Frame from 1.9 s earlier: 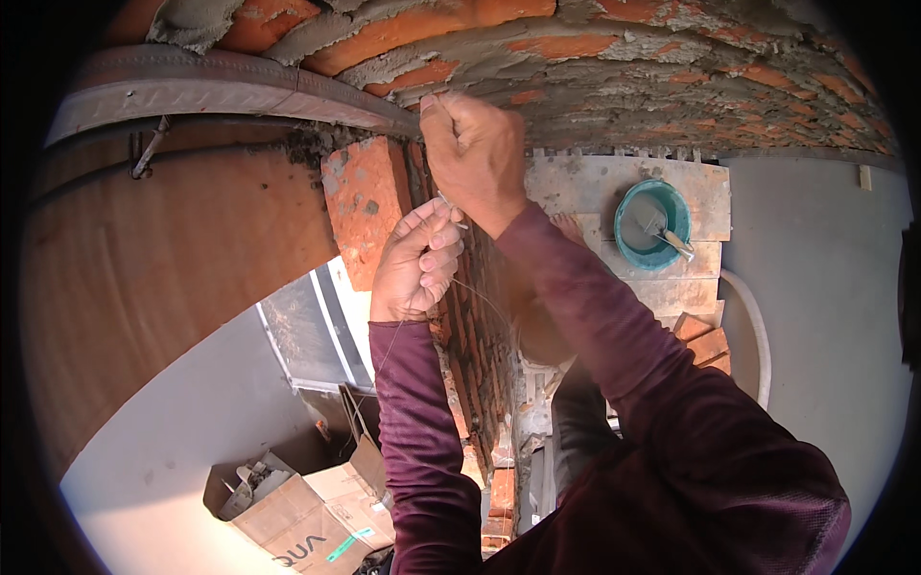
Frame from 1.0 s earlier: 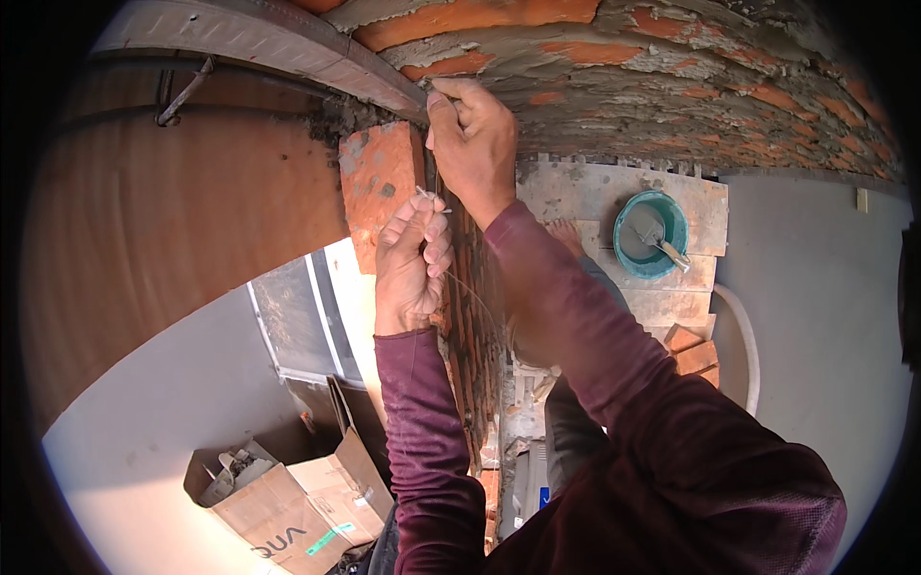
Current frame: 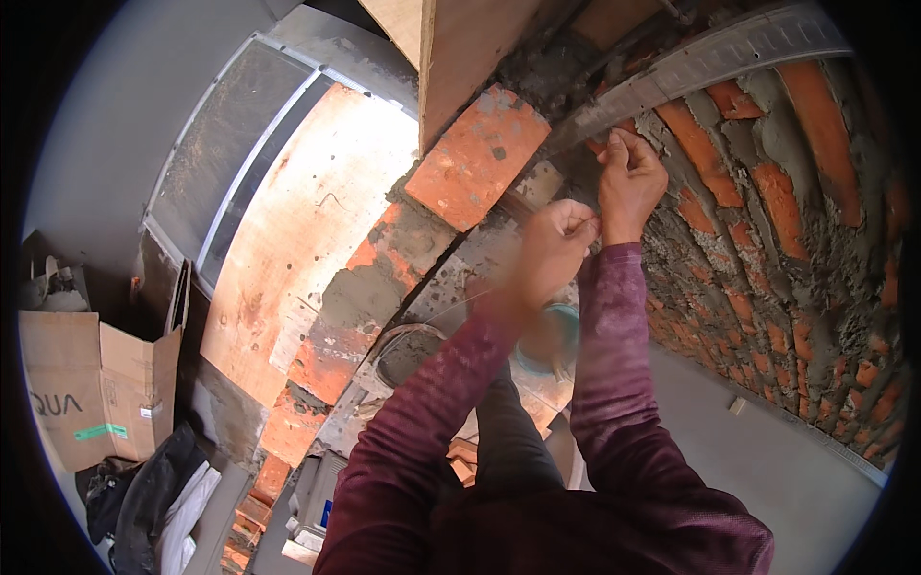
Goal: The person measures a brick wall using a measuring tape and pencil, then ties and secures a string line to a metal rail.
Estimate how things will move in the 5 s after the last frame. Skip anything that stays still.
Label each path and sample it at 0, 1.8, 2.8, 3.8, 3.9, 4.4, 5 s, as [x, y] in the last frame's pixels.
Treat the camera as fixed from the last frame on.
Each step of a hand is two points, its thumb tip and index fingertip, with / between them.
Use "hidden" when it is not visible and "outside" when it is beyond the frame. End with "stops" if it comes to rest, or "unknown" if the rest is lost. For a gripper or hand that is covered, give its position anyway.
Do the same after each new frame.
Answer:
thin string line: [455, 303] hidden hidden [600, 171] [599, 169] [574, 196] hidden
left hand: [595, 224]/[597, 221] [562, 108]/[571, 92] [574, 98]/[564, 89] [577, 103]/[570, 90] [576, 106]/[566, 90] [557, 120]/[539, 106] [564, 99]/[570, 107]

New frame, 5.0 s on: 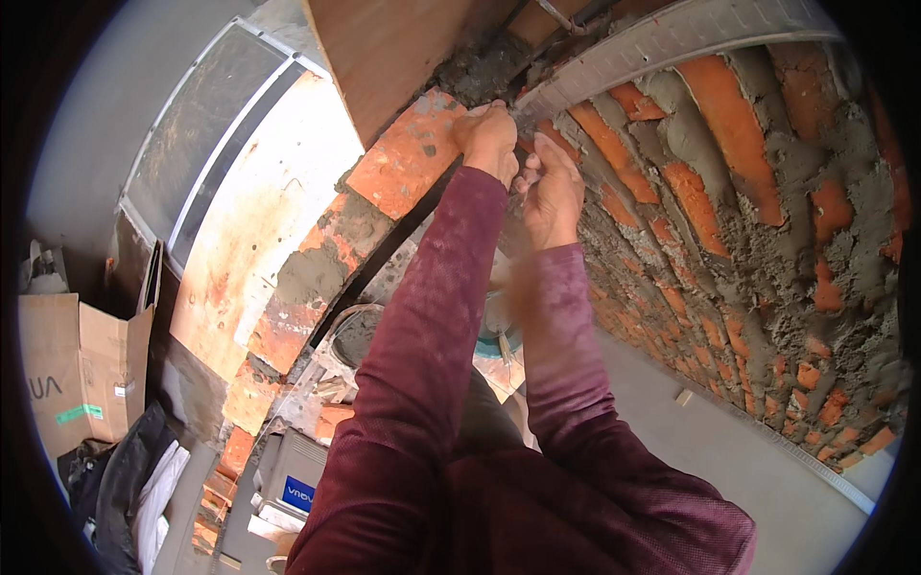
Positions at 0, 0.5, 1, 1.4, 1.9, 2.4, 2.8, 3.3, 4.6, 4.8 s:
right hand: [544, 140]/[537, 137] [524, 133]/[526, 137] [528, 125]/[525, 126] [537, 128]/[530, 130] [523, 134]/[520, 136] [531, 135]/[525, 136] [536, 130]/[529, 134] [538, 132]/[530, 132] [535, 136]/[528, 141] [539, 142]/[531, 140]

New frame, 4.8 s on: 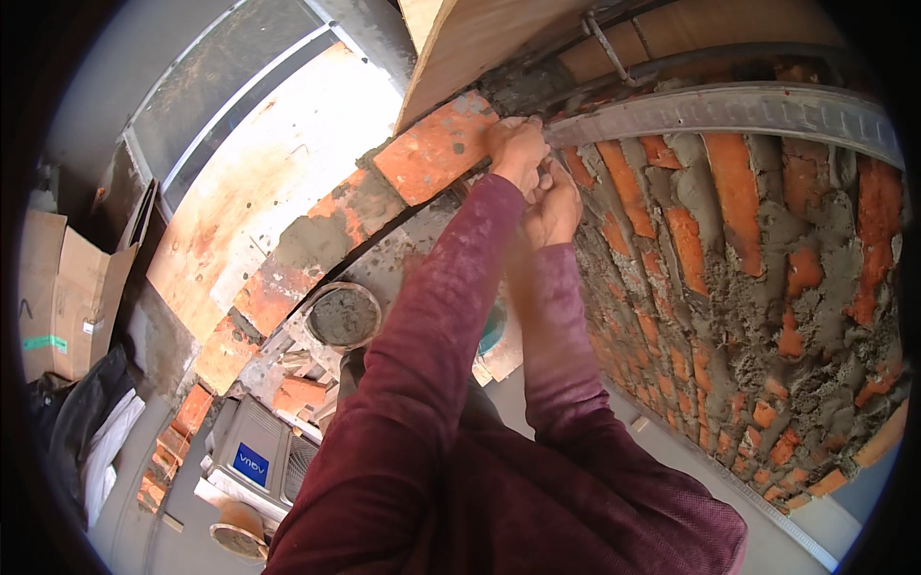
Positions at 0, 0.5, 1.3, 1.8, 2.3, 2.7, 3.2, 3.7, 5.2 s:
thin string line: hidden hidden hidden hidden [426, 268] [410, 281] hidden hidden hidden
left hand: [539, 116]/[540, 123] [534, 112]/[537, 118] [525, 114]/[528, 117] [510, 112]/[511, 113] [496, 96]/[499, 99] [488, 94]/[491, 97] [491, 91]/[493, 94] [474, 101]/[482, 111] [508, 117]/[512, 116]
right hand: [557, 163]/[550, 159] [559, 151]/[552, 154] [553, 157]/[545, 157] [546, 154]/[543, 152] [547, 150]/[539, 147] [535, 136]/[531, 133] [541, 147]/[532, 143] [534, 139]/[528, 136] [545, 145]/[537, 139]

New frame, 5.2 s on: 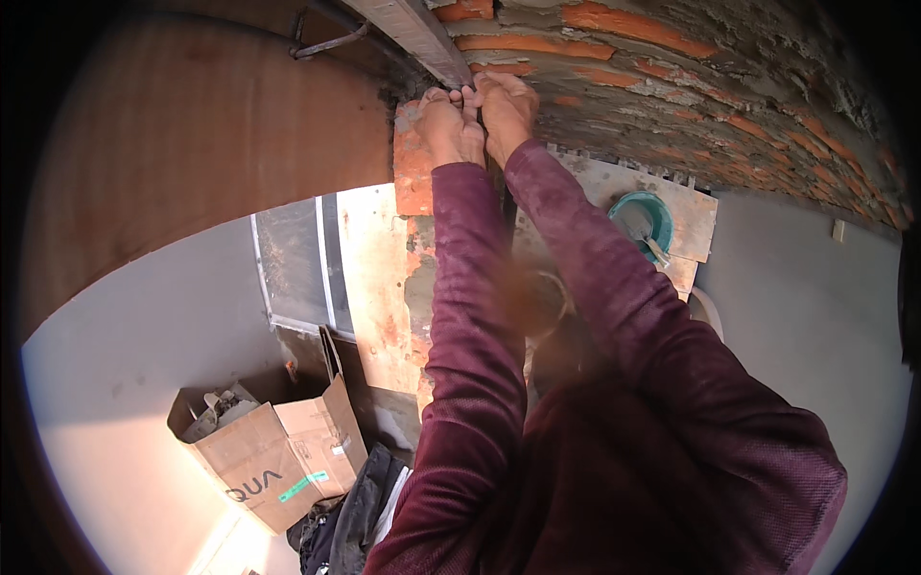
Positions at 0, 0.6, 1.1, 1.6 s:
left hand: [438, 91]/[437, 88] [423, 99]/[417, 99] [418, 99]/[425, 98] [442, 105]/[438, 109]
right hand: [482, 75]/[475, 77] [483, 80]/[476, 78] [479, 81]/[475, 83] [517, 97]/[498, 103]

